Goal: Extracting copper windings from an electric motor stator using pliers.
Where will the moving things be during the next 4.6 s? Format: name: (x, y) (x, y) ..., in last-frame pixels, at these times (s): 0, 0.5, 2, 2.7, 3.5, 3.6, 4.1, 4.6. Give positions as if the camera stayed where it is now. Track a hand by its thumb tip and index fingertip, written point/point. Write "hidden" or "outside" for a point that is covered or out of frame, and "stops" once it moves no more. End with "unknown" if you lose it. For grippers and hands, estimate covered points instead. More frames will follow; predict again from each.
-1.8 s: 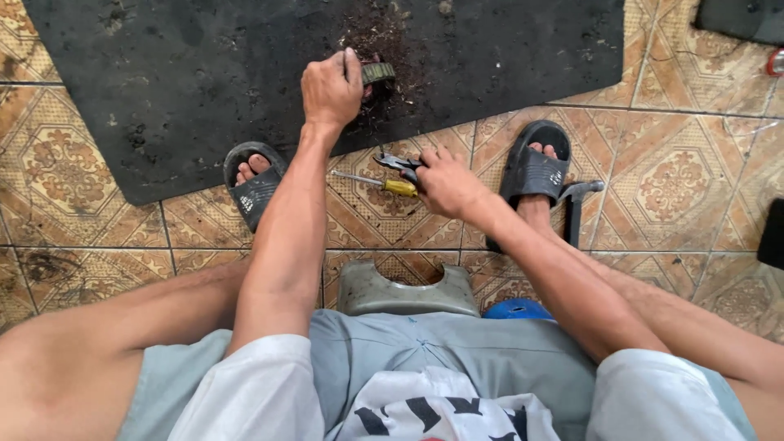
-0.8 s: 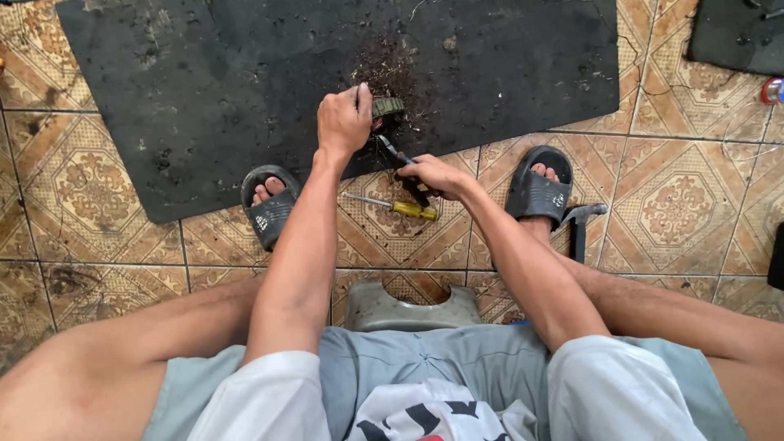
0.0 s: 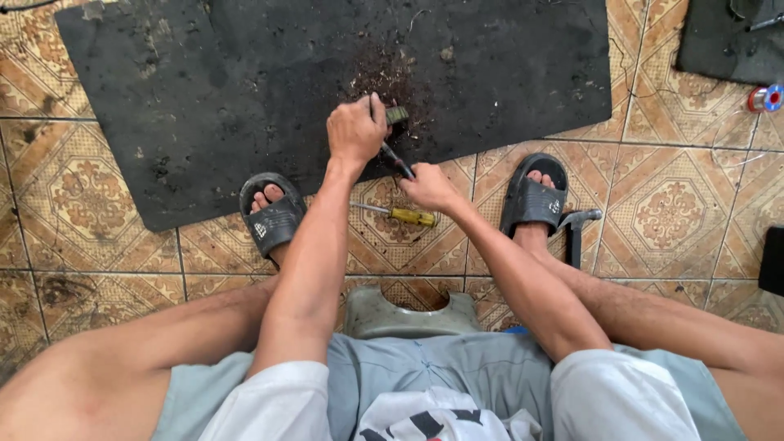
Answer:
black-handled pliers: (403, 168) (410, 168) (407, 163) (410, 159) (431, 198) (430, 199) (456, 181) (408, 167)
left hand: (375, 94)/(368, 118) (369, 92)/(365, 120) (371, 94)/(368, 120) (366, 93)/(366, 118) (356, 87)/(355, 112) (362, 88)/(359, 112) (368, 102)/(364, 128) (371, 101)/(364, 123)
right hand: (402, 181)/(410, 187) (406, 173)/(409, 176) (401, 159)/(408, 170) (397, 170)/(403, 175) (435, 214)/(446, 207) (436, 222)/(448, 213) (447, 197)/(464, 202) (401, 176)/(412, 185)

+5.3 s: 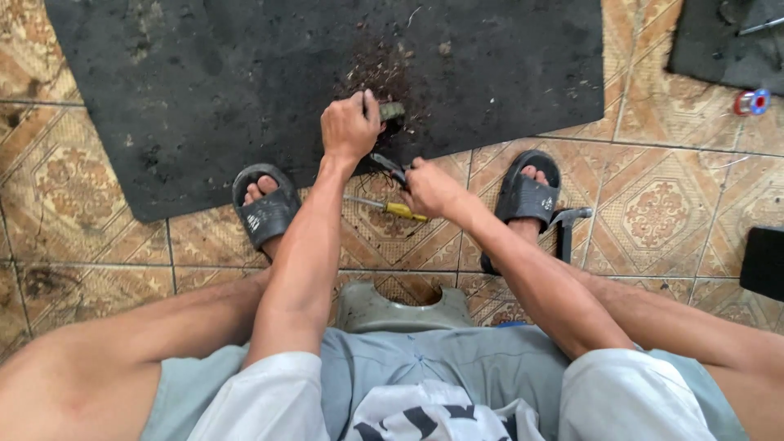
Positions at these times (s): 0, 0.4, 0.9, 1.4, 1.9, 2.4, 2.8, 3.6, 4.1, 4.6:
black-handled pliers: (401, 175) (417, 190) (403, 163) (393, 162) (419, 210) (418, 235) (452, 202) (419, 171) (411, 164) (407, 173)
right hand: (400, 195)/(416, 191) (408, 198)/(428, 204) (390, 164)/(399, 173) (390, 175)/(403, 183) (423, 224)/(438, 227) (424, 247)/(433, 246) (447, 220)/(462, 216) (414, 186)/(430, 188) (403, 187)/(422, 192) (407, 190)/(421, 184)

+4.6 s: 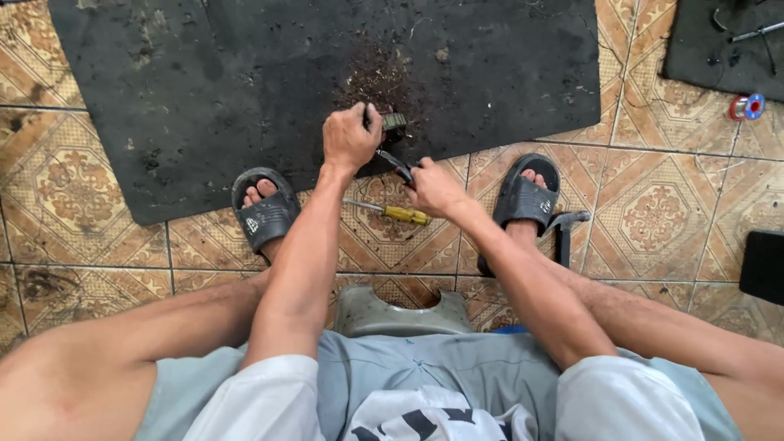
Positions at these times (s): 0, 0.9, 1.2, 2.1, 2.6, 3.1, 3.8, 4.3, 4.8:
black-handled pliers: (405, 173) (424, 175) (409, 171) (411, 219) (410, 243) (435, 218) (403, 167) (397, 164) (415, 182)
left hand: (374, 110)/(365, 127) (371, 111)/(363, 129) (376, 116)/(366, 132) (371, 104)/(365, 113) (381, 97)/(372, 110) (412, 114)/(397, 106) (393, 101)/(381, 105) (392, 90)/(378, 119) (380, 80)/(372, 111)
right hand: (406, 189)/(419, 184) (416, 189)/(432, 197) (400, 170)/(407, 177) (414, 248)/(426, 245) (423, 261)/(429, 254) (438, 238)/(452, 230) (397, 157)/(394, 165) (390, 147)/(394, 160) (407, 196)/(430, 201)

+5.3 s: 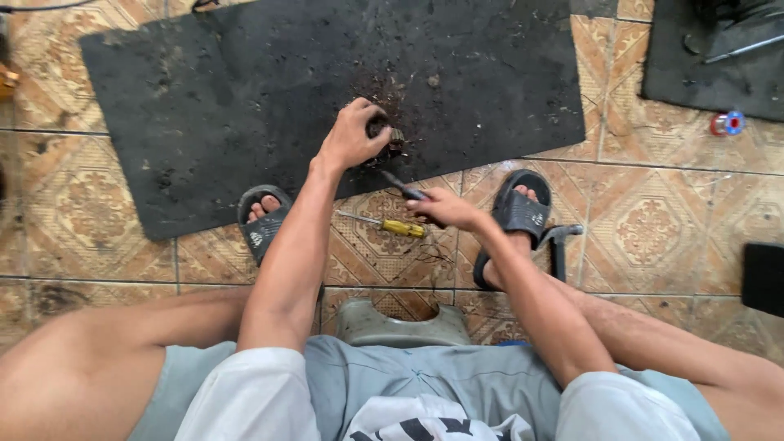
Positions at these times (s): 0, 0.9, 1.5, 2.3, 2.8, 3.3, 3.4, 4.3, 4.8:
black-handled pliers: (414, 196) (416, 179) (400, 182) (423, 231) (426, 185) (425, 186) (423, 186) (427, 183) (412, 173)
left hand: (394, 130)/(385, 122) (406, 130)/(383, 119) stops
right hand: (408, 207)/(423, 214) (403, 184)/(411, 190) (397, 198)/(412, 201) (422, 246)/(435, 241) (421, 199)/(437, 201) (418, 194)/(427, 202) (419, 194)/(427, 201) (421, 190)/(432, 197) (401, 186)/(419, 192)

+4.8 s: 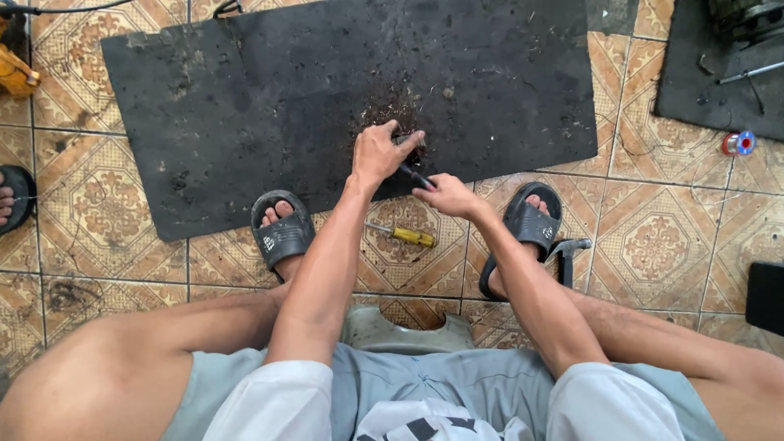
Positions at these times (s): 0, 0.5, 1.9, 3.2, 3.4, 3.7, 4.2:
black-handled pliers: (424, 183) (429, 226) (419, 193) (435, 188) (438, 190) (435, 185) (421, 191)
right hand: (412, 195)/(429, 201) (435, 243)/(448, 242) (413, 210)/(430, 213) (433, 198)/(437, 200) (433, 197)/(437, 199) (427, 193)/(431, 196) (415, 211)/(434, 205)

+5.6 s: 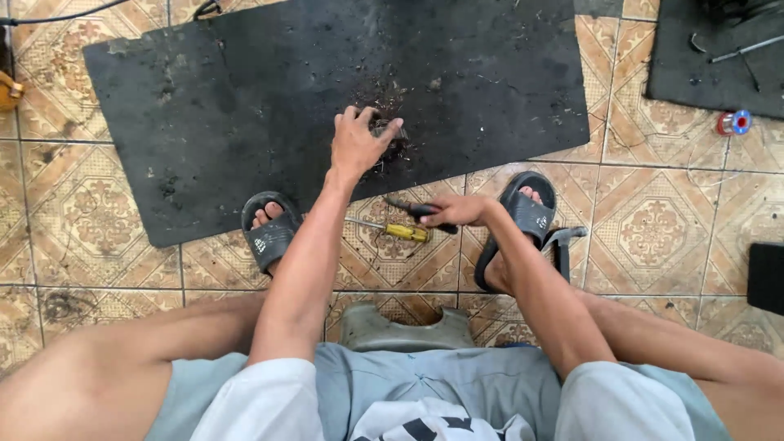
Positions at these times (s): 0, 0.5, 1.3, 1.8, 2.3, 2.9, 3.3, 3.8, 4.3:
black-handled pliers: (421, 212) (411, 191) (406, 198) (419, 233) (416, 189) (410, 175) (429, 231) (416, 257) (443, 208)
right hand: (415, 221)/(427, 226) (408, 198)/(414, 203) (393, 215)/(412, 214) (411, 244)/(426, 240) (410, 206)/(425, 206) (399, 186)/(409, 192) (423, 255)/(430, 247) (418, 278)/(420, 268) (449, 226)/(455, 221)

